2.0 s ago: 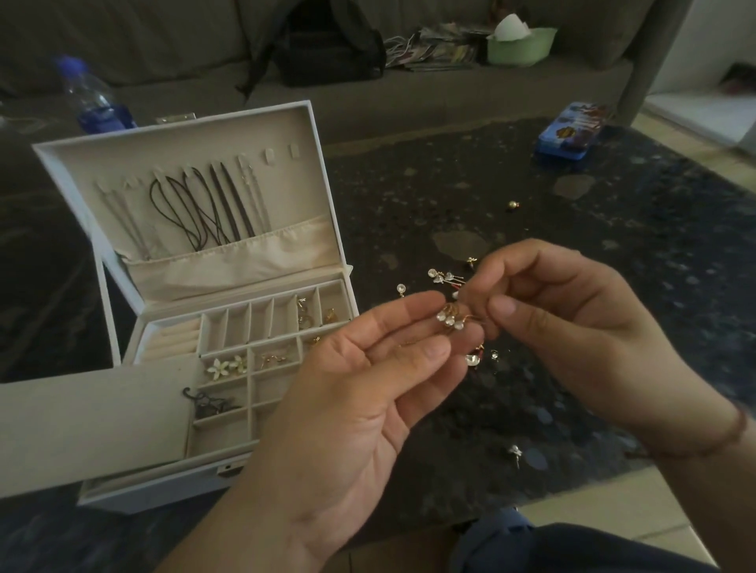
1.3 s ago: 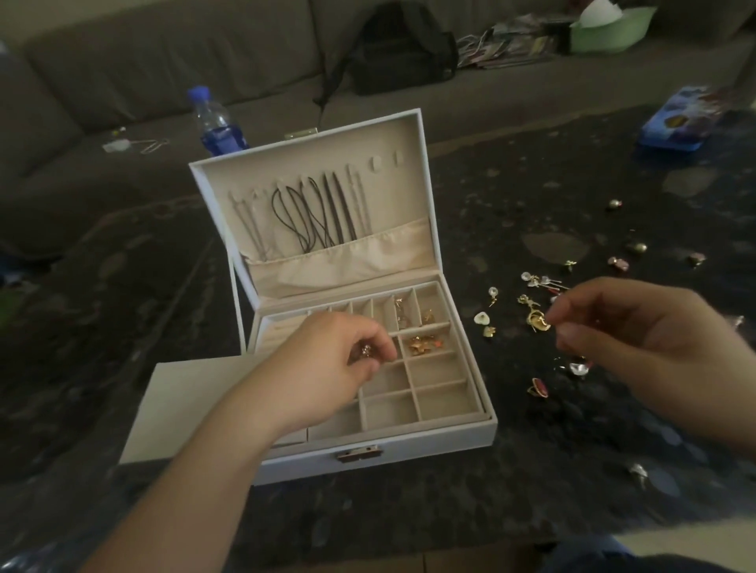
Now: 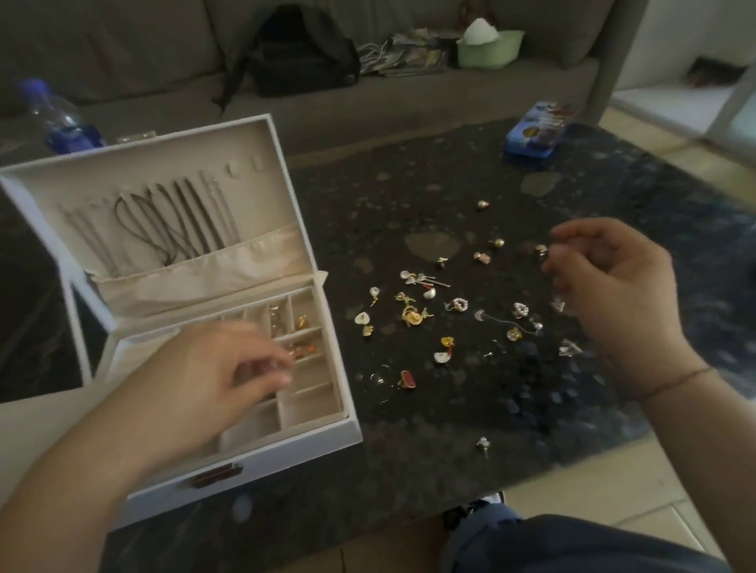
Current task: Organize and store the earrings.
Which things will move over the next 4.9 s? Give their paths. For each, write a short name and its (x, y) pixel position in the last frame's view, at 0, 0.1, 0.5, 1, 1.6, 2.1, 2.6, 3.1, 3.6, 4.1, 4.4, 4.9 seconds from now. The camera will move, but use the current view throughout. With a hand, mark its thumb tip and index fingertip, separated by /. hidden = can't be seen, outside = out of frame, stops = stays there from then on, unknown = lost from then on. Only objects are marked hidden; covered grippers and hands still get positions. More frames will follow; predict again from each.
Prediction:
silver moon chain earring: (506, 321) (506, 321) (506, 321) (508, 322) (512, 293) (503, 305) (257, 354) (315, 377) stops
left hand: (294, 386)/(306, 374) (284, 400)/(296, 386) (264, 387)/(274, 388) (289, 358)/(297, 364) (399, 279)/(407, 263) (508, 340)/(517, 343) (296, 323)/(301, 312) (305, 365)/(325, 350) (382, 299)/(398, 288) (409, 271)/(422, 256) (410, 277)/(426, 277) (403, 278)/(413, 275)
right hand: (551, 244)/(549, 235) (588, 226)/(590, 217) (547, 287)/(537, 287) (535, 320)/(534, 319) (521, 264)/(527, 255) (501, 265)/(503, 247) (413, 334)/(395, 304) (430, 321)/(426, 314) (519, 276)/(515, 269) (577, 294)/(561, 273) (606, 287)/(585, 264) (587, 279)/(566, 262)

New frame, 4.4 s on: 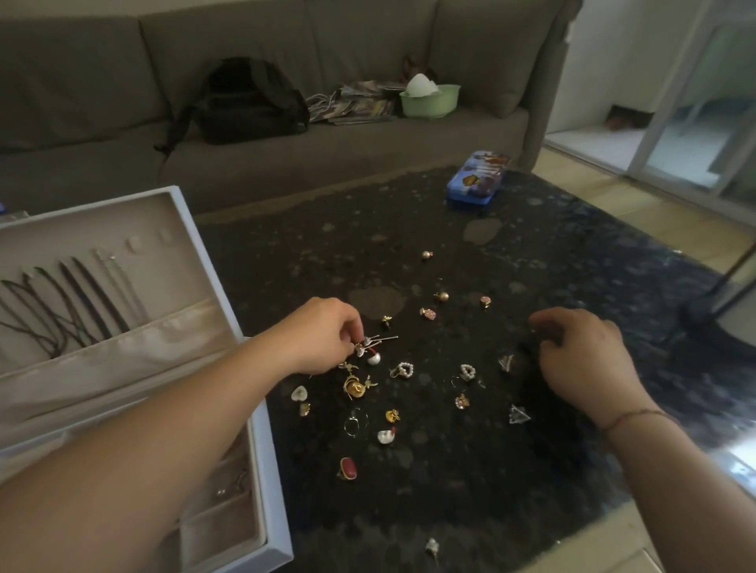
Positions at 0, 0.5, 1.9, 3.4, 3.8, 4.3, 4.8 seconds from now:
gold dangling earring: (356, 386) (356, 386) (356, 386) hidden (414, 322) (342, 361) (230, 373)
left hand: (352, 340)/(369, 341) (344, 341)/(354, 339) (360, 394)/(356, 367) (363, 355)/(367, 347) (367, 351)/(369, 350) (321, 366)/(327, 354) (112, 460)/(149, 425)
right hand: (549, 341)/(527, 317) (530, 334)/(509, 316) (475, 337)/(469, 330) (376, 355)/(377, 360) (413, 327)/(404, 330) (334, 359)/(321, 363) (228, 362)/(225, 372)

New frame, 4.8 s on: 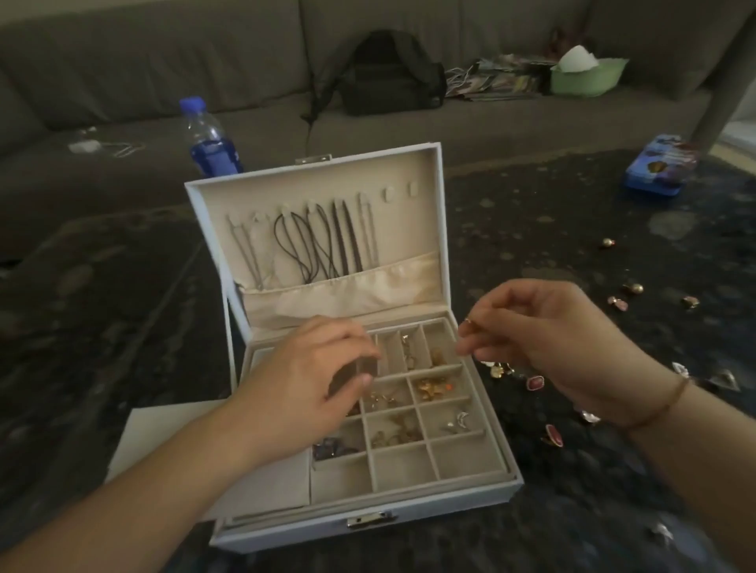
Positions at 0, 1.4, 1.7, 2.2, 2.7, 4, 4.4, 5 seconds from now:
round crystal drop earring: hidden (513, 351) (513, 351) hidden hidden (442, 353) (390, 332) hidden
left hand: (373, 376)/(382, 355) (394, 388)/(370, 388) (388, 382)/(371, 388) (517, 305)/(517, 310) (525, 321)/(535, 308) (409, 320)/(428, 312) (331, 380)/(348, 380) (310, 386)/(353, 381)
right hand: (472, 312)/(466, 321) (661, 298)/(643, 281) (594, 320)/(573, 311) (506, 347)/(496, 335) (589, 321)/(579, 315) (495, 300)/(437, 337) (393, 353)/(380, 322) (359, 348)/(342, 343)

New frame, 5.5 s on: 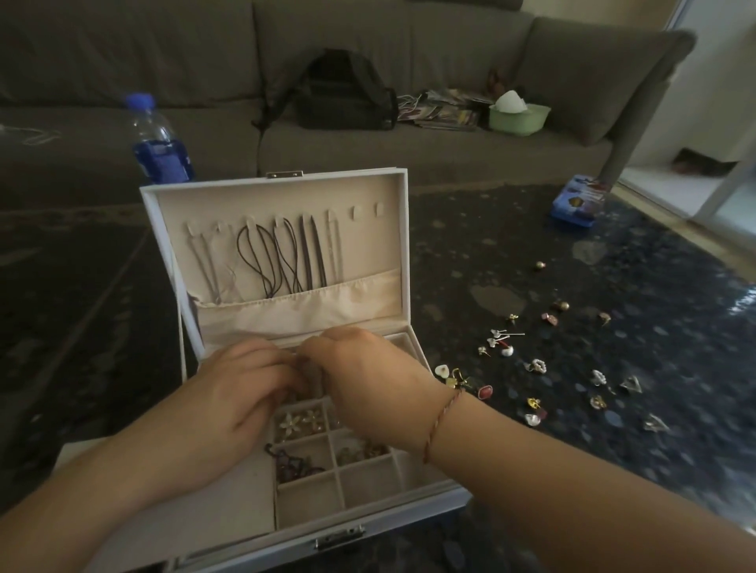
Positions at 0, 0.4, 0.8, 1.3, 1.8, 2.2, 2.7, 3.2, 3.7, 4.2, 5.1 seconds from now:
silver bar earring: (497, 340) (497, 340) (500, 336) (496, 339) (394, 379) (264, 479) (266, 469) (275, 473) (305, 482) (301, 484) (284, 515)
silver bar earring: (509, 334) (509, 334) (508, 332) (529, 332) (489, 354) (348, 489) (294, 483) (295, 506) (294, 517) (296, 512) (307, 504)
left hand: (277, 392)/(315, 392) (381, 366)/(387, 368) (514, 338)/(503, 330) (500, 332)/(502, 332) (408, 383)/(398, 382) (249, 521)/(261, 514) (238, 501)/(251, 501) (258, 499)/(264, 483) (300, 499)/(311, 468) (296, 492)/(311, 459) (318, 558)/(302, 501)
right hand: (337, 378)/(307, 369) (531, 323)/(516, 318) (524, 327)/(512, 320) (551, 335)/(541, 332) (505, 329)/(509, 346) (357, 445)/(357, 474) (292, 449)/(287, 437) (302, 482)/(286, 466) (303, 485)/(302, 478) (318, 496)/(325, 502) (379, 429)/(356, 446)

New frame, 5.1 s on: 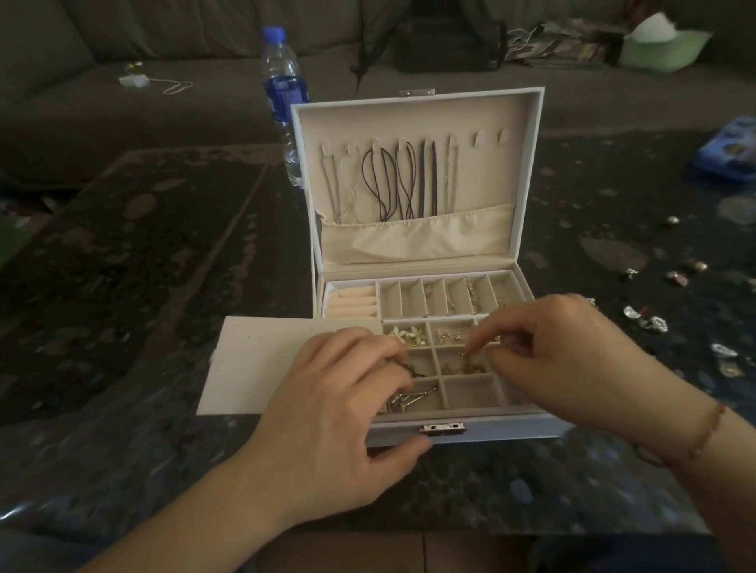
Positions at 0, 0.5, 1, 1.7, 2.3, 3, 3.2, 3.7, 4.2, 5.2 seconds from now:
pearl heart earring: (657, 324) (657, 324) (657, 324) (657, 324) (657, 324) (678, 301) (674, 289) (673, 308) (574, 308) (476, 394)
pearl heart earring: (723, 351) (723, 351) (723, 351) (723, 351) (723, 351) (737, 311) (751, 302) (695, 297) (581, 295) (485, 389)
left hand: (429, 437)/(412, 394) (549, 394)/(535, 376) (552, 314)/(588, 310) (661, 313)/(664, 294) (658, 320)/(659, 315) (685, 290)/(702, 289) (676, 281)/(699, 284) (678, 306)/(675, 287) (585, 304)/(583, 287) (480, 383)/(496, 377)
right hand: (488, 346)/(465, 356) outside outside outside outside (720, 310)/(733, 306) outside (722, 298)/(692, 284) (599, 276)/(590, 282) (648, 258)/(637, 272)

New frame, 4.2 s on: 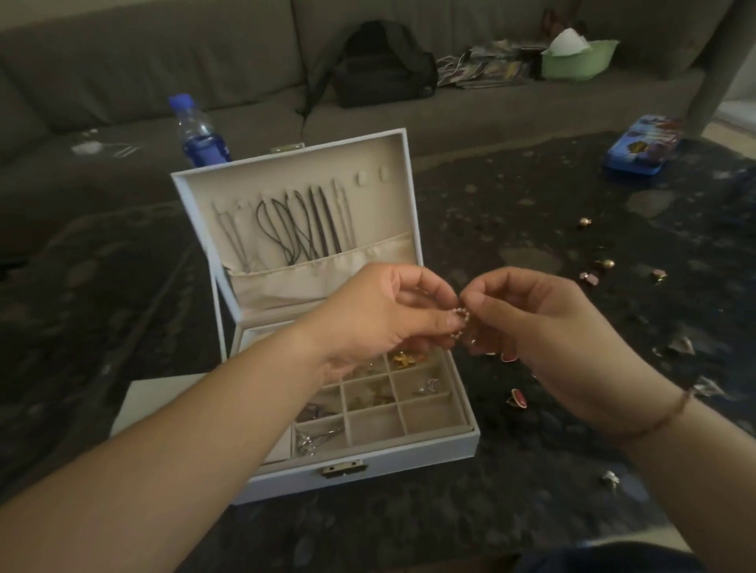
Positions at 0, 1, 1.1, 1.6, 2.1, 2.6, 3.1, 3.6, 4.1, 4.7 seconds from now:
pearl heart earring: (455, 330) (376, 428) stops
pearl heart earring: (461, 315) (388, 420) stops
white and red earring: (554, 380) (554, 380) (554, 380) (554, 380) (554, 378) (544, 394) (534, 410) stops
white and red earring: (543, 316) (543, 316) (543, 316) (543, 316) (543, 316) (537, 314) (540, 325) (543, 336) stops
left hand: (457, 326)/(457, 309) (369, 417)/(384, 409) (376, 423)/(389, 413) (451, 387)/(448, 393) (505, 321)/(534, 325) (540, 319)/(550, 303) (548, 328)/(555, 328) (539, 336)/(560, 332) (530, 284)/(549, 262) (510, 280)/(544, 275)
right hand: (466, 297)/(460, 304) (519, 272)/(511, 286) (526, 265)/(520, 278) (625, 296)/(622, 304) (548, 377)/(548, 356) (537, 396)/(528, 392) (628, 351)/(618, 340) (612, 365)/(614, 347) outside/(718, 329) (665, 344)/(670, 340)

